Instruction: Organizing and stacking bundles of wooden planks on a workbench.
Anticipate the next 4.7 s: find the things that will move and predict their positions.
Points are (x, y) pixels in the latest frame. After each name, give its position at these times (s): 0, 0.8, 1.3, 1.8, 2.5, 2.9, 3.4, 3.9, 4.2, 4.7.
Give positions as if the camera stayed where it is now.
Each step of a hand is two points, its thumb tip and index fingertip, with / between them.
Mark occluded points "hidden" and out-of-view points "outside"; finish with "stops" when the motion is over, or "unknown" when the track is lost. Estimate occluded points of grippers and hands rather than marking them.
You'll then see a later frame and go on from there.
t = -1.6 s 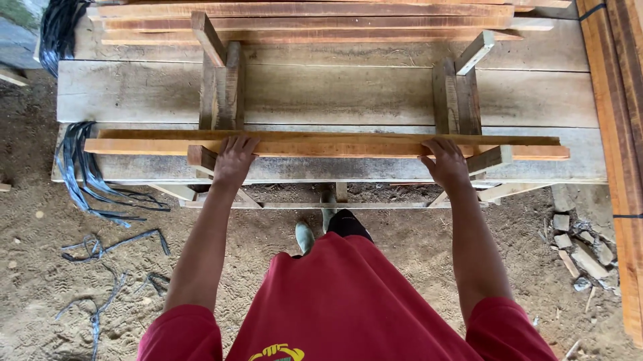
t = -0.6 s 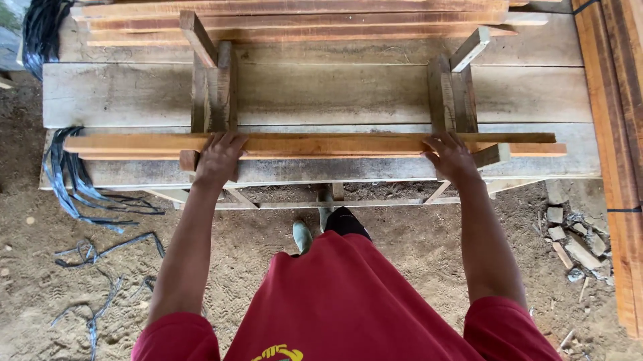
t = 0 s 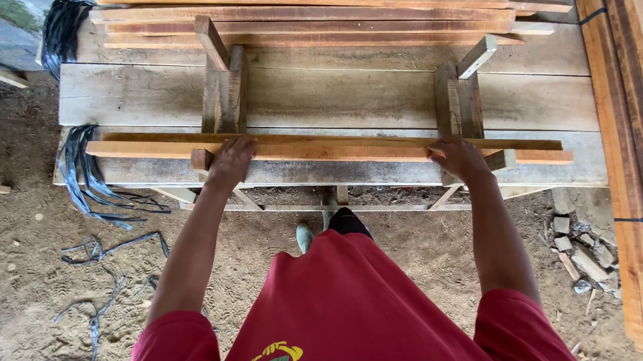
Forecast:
orange wooden plank: hidden outside outside outside (306, 9) (311, 14) (334, 16) (337, 1) (342, 11) (335, 51)
left hand: (253, 157)/(258, 147) (257, 131)/(252, 135) (271, 141)/(253, 138) (268, 80)/(268, 74) (253, 32)/(251, 20) (267, 32)/(260, 14) (270, 26)/(262, 11) (289, 17)/outside (281, 28)/(271, 2) (290, 64)/(274, 44)
right hand: (432, 160)/(429, 151) (418, 138)/(428, 140) (413, 141)/(429, 139) (414, 75)/(418, 65) (391, 23)/(391, 6) (380, 32)/(386, 13) (405, 19)/(413, 8) (433, 32)/(447, 4) (446, 32)/(459, 8) (437, 68)/(448, 49)

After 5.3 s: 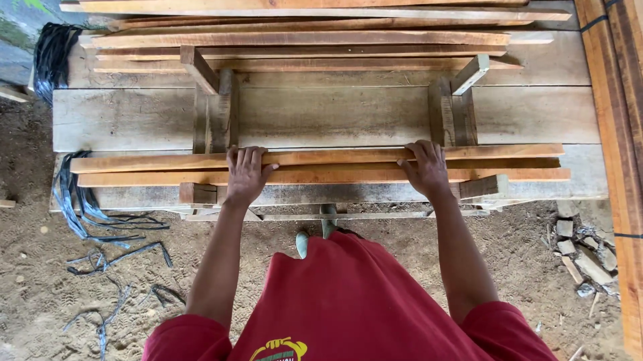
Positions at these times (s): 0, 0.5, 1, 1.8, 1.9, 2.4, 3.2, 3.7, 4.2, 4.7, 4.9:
left hand: (277, 166)/(264, 151) (270, 168)/(263, 155) (268, 165)/(254, 155) (265, 169)/(251, 158) (264, 168)/(250, 158) (259, 169)/(250, 153) (247, 187)/(239, 160) (309, 185)/(304, 157) (315, 147)/(302, 160) (314, 148)/(293, 162) (315, 150)/(294, 162)
right hand: (400, 164)/(406, 147) (404, 166)/(407, 157) (409, 166)/(417, 155) (407, 168)/(418, 155) (409, 167)/(420, 156) (411, 172)/(420, 151) (435, 186)/(435, 155) (356, 185)/(356, 159) (339, 146)/(358, 159) (334, 149)/(353, 157) (334, 151)/(352, 155)

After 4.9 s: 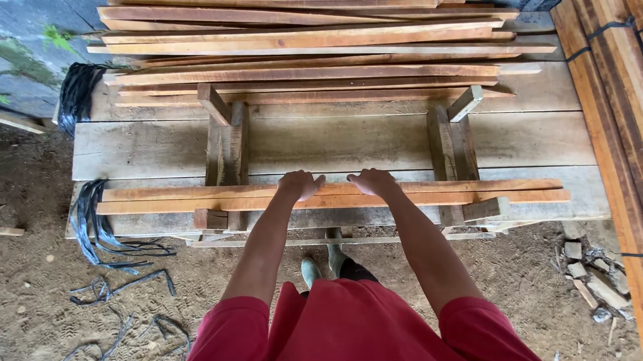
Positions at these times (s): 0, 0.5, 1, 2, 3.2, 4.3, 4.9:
dark brown wooden plank: (302, 32) (302, 32) (302, 32) (302, 32) (320, 49) (339, 140) (336, 151)
left hand: (325, 178)/(305, 189) (317, 170)/(312, 180) (289, 131)/(288, 108) (255, 66)/(251, 42) (264, 67)/(261, 36) (296, 150)/(276, 139) (289, 146)/(273, 148)
right hand: (343, 178)/(361, 182) (355, 186)/(363, 187) (370, 136)/(372, 112) (371, 60)/(375, 34) (401, 61)/(406, 43) (391, 150)/(413, 135) (394, 149)/(409, 148)

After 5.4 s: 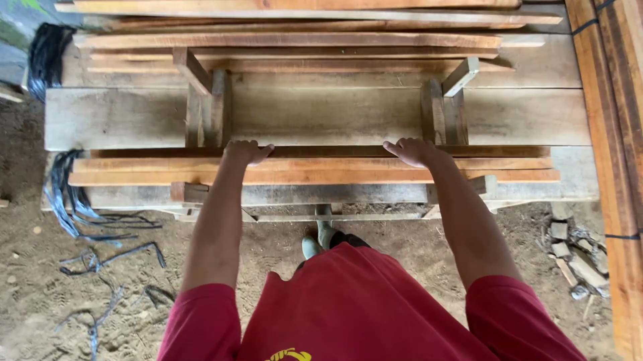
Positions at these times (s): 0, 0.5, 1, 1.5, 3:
left hand: (272, 147)/(253, 148) (255, 152)/(251, 152) (254, 148)/(250, 147) (276, 152)/(262, 153) (292, 160)/(275, 167)
right hand: (386, 145)/(399, 150) (393, 151)/(401, 145) (398, 148)/(406, 145) (387, 150)/(400, 152) (367, 162)/(372, 166)

